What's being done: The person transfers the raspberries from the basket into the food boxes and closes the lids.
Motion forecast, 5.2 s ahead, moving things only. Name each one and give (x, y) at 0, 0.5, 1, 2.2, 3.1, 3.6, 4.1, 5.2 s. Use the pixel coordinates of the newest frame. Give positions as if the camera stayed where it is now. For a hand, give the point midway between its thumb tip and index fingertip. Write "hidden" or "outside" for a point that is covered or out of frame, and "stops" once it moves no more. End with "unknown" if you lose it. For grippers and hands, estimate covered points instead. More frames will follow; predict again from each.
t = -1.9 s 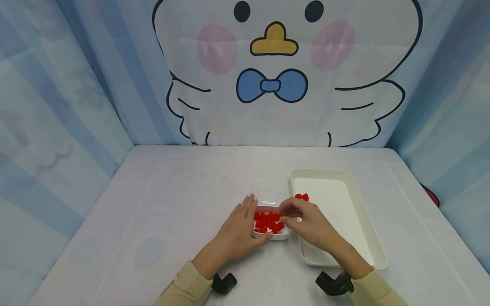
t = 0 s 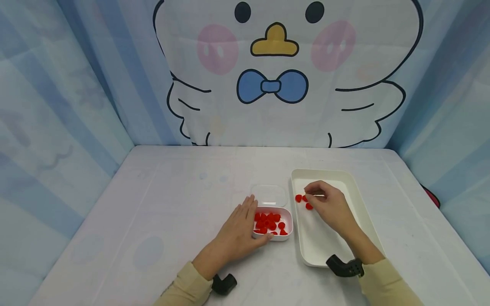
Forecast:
red raspberry: (309, 206) (309, 206) (309, 206) (309, 206) (307, 201) (298, 202) (287, 209) (281, 219)
right hand: (307, 193) (311, 195) (310, 200) (310, 204) (308, 200) (299, 202) (289, 208) (282, 216)

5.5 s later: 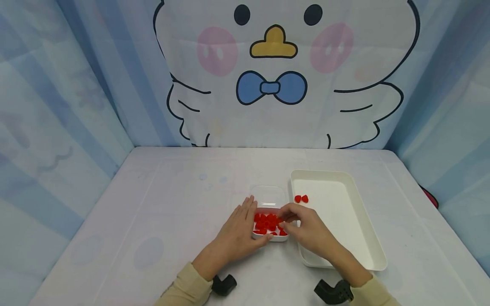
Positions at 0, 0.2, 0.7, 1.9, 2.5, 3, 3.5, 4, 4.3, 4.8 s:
right hand: (280, 219) (279, 219) (282, 215) (300, 196) (307, 192) stops

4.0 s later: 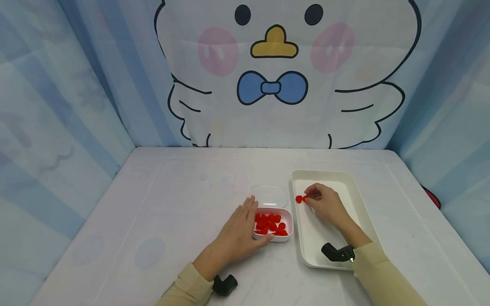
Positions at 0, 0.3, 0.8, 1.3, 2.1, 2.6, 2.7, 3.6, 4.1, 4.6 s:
red raspberry: (305, 199) (305, 199) (307, 197) (306, 195) (299, 196) (290, 203) (289, 205) (281, 212) (278, 218) hidden
right hand: (307, 195) (306, 195) (307, 194) (308, 193) (299, 195) (290, 201) (289, 203) (281, 210) (282, 210) (288, 202)

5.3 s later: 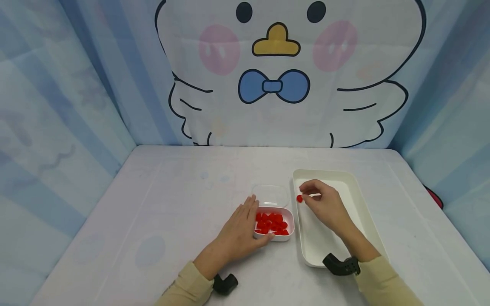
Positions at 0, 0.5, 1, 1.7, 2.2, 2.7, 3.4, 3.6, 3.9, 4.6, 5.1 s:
red raspberry: (299, 199) (299, 199) (299, 199) (300, 199) (299, 198) (301, 197) (301, 195) (301, 194) (299, 194) (287, 199) (281, 207)
right hand: (303, 192) (306, 189) (304, 191) (302, 194) (301, 196) (301, 195) (302, 193) (303, 193) (301, 192) (288, 198) (281, 206)

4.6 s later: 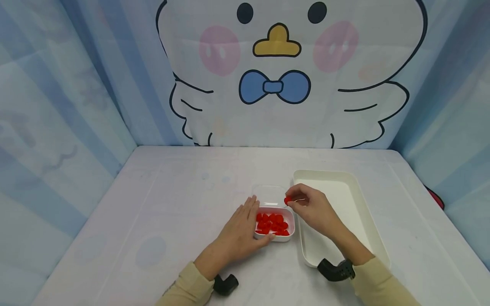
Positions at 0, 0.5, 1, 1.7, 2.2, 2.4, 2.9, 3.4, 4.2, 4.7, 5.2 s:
red raspberry: (288, 200) (281, 208) (274, 216) hidden hidden hidden hidden hidden hidden hidden hidden
clear plastic food box lid: (271, 196) (271, 196) (271, 196) (271, 196) (271, 196) (271, 196) (269, 196) (268, 196) (267, 194) (268, 187) (269, 183)
right hand: (289, 199) (282, 207) (278, 213) (285, 196) (281, 186) (280, 184) (276, 189) (276, 191) (280, 183) (286, 175) (288, 177)

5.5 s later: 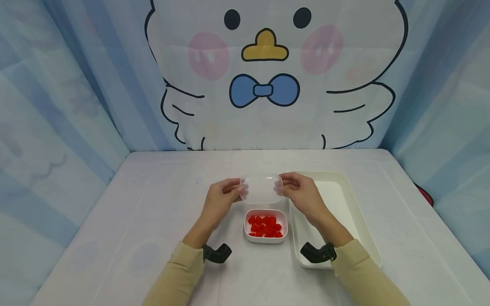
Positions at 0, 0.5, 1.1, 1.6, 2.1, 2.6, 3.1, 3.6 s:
clear plastic food box lid: (262, 190) (266, 201) (267, 218) (267, 223) stops
left hand: (245, 184) (249, 199) (249, 219) (256, 219) (262, 224) stops
right hand: (280, 181) (285, 197) (288, 220) (285, 223) (272, 224) stops

